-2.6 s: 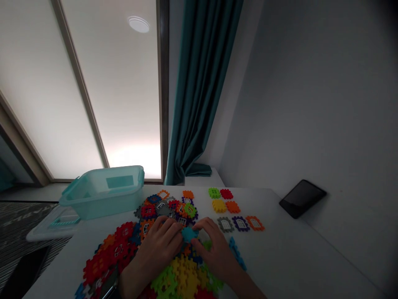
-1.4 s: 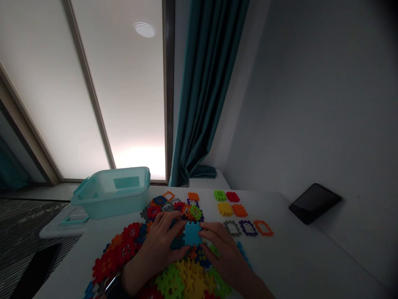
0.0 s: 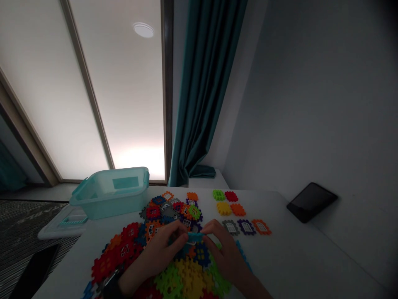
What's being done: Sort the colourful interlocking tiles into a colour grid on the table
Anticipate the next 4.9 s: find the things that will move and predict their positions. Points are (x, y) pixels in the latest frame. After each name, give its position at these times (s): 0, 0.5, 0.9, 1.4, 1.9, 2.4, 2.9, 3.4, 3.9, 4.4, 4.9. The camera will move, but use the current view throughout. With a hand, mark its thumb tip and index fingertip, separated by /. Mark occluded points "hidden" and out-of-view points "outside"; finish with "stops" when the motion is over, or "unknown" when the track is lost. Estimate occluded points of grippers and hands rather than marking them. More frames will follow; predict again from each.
light blue square tile: (195, 238) (193, 236) (192, 232) (194, 233) (200, 232) (216, 227) (243, 216) (253, 209) (251, 210) stops
left hand: (188, 234)/(186, 243) (189, 248)/(188, 235) (191, 245)/(185, 236) (195, 248)/(187, 235) (197, 247)/(190, 240) (211, 239)/(209, 229) (220, 237)/(222, 230) (219, 237)/(220, 235) stops
right hand: (204, 237)/(203, 243) (205, 245)/(197, 242) (203, 244)/(199, 243) (204, 245)/(198, 239) (213, 244)/(204, 237) (227, 236)/(219, 232) (252, 225)/(245, 221) (262, 215)/(256, 212) (260, 215)/(253, 212) stops

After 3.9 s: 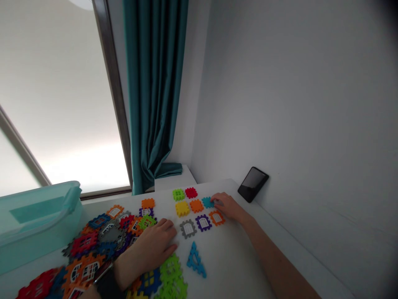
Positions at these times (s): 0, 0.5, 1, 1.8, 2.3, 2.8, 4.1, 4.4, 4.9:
lime green four-pane window tile: (171, 267) (171, 267) (171, 267) (171, 267) (171, 267) (171, 267) (150, 255) (133, 259) (128, 263)
left hand: (172, 246)/(176, 242) (173, 248)/(176, 242) (173, 248)/(175, 243) (173, 248)/(176, 242) (173, 248)/(176, 241) (169, 270)/(167, 255) (142, 279)/(139, 258) (125, 279)/(124, 259) (113, 286)/(118, 260)
right hand: (215, 206)/(210, 204) (216, 205)/(210, 204) (215, 205)/(210, 204) (216, 206)/(210, 205) (209, 207)/(203, 204) (196, 214)/(188, 212) (164, 239)/(154, 239) (138, 254)/(126, 257) (140, 273)/(124, 262)

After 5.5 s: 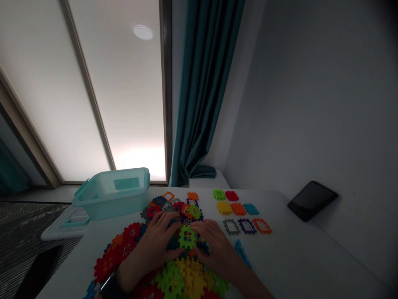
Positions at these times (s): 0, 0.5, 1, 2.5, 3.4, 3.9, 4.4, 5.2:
left hand: (178, 247)/(183, 228) (180, 243)/(183, 225) (181, 244)/(183, 226) (182, 234)/(178, 245) (180, 251)/(182, 227) (176, 238)/(181, 227) (174, 236)/(182, 225) (181, 242)/(181, 250)
right hand: (201, 245)/(190, 231) (198, 243)/(192, 228) (199, 244)/(190, 229) (199, 231)/(201, 239) (199, 249)/(191, 244) (198, 244)/(191, 239) (197, 241)/(191, 242) (198, 229)/(198, 235)

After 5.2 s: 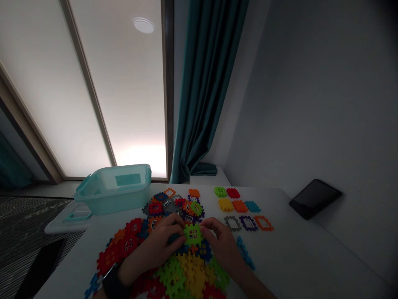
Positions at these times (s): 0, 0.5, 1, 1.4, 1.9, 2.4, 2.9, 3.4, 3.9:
lime green four-pane window tile: (193, 234) (193, 234) (190, 230) (188, 228) (192, 227) (196, 222) (210, 212) (219, 191) (221, 189)
left hand: (183, 238)/(182, 245) (184, 236)/(181, 245) (185, 238)/(184, 231) (184, 240)/(182, 224) (180, 235)/(184, 221) (183, 228)/(188, 217) (198, 219)/(203, 208) (211, 195)/(212, 190) (215, 190)/(215, 188)
right hand: (200, 226)/(200, 231) (199, 226)/(199, 234) (202, 237)/(194, 238) (200, 237)/(195, 238) (203, 233)/(197, 233) (208, 229)/(202, 229) (221, 219)/(215, 217) (242, 213)/(235, 204) (247, 212)/(240, 202)

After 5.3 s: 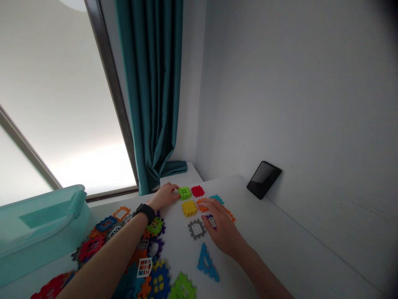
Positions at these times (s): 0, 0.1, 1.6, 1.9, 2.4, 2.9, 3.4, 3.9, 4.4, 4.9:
lime green frame tile with white window: (183, 286) (183, 286) (183, 286) (184, 287) (185, 281) (175, 248) (175, 244) (176, 240) (175, 232) (175, 229)
right hand: (205, 216)/(196, 205) (205, 216)/(196, 205) (195, 227)/(188, 225) (195, 227)/(188, 225) (193, 229)/(187, 228) (186, 243)/(177, 238) (182, 258)/(172, 237) (186, 253)/(175, 235) (185, 244)/(178, 241) (183, 240)/(181, 238)

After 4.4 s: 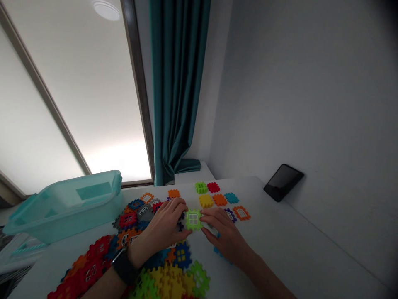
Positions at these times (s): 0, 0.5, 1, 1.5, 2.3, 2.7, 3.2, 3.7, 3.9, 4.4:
lime green frame tile with white window: (193, 219) (193, 216) (200, 224) (195, 218) (195, 218) (198, 225) (197, 229) (198, 223) (198, 222) (197, 218)
left hand: (186, 231)/(187, 215) (189, 231)/(185, 216) (190, 237)/(195, 215) (188, 231)/(189, 212) (191, 232)/(189, 216) (191, 224)/(189, 228) (191, 222)/(185, 231) (193, 224)/(189, 230) (193, 228)/(189, 229) (191, 232)/(188, 215)
right hand: (205, 227)/(200, 224) (204, 224)/(202, 222) (208, 219)/(209, 227) (207, 225)/(200, 215) (206, 225)/(200, 221) (206, 221)/(203, 225) (202, 221)/(201, 225) (207, 222)/(203, 225) (208, 224)/(202, 225) (207, 225)/(202, 225)

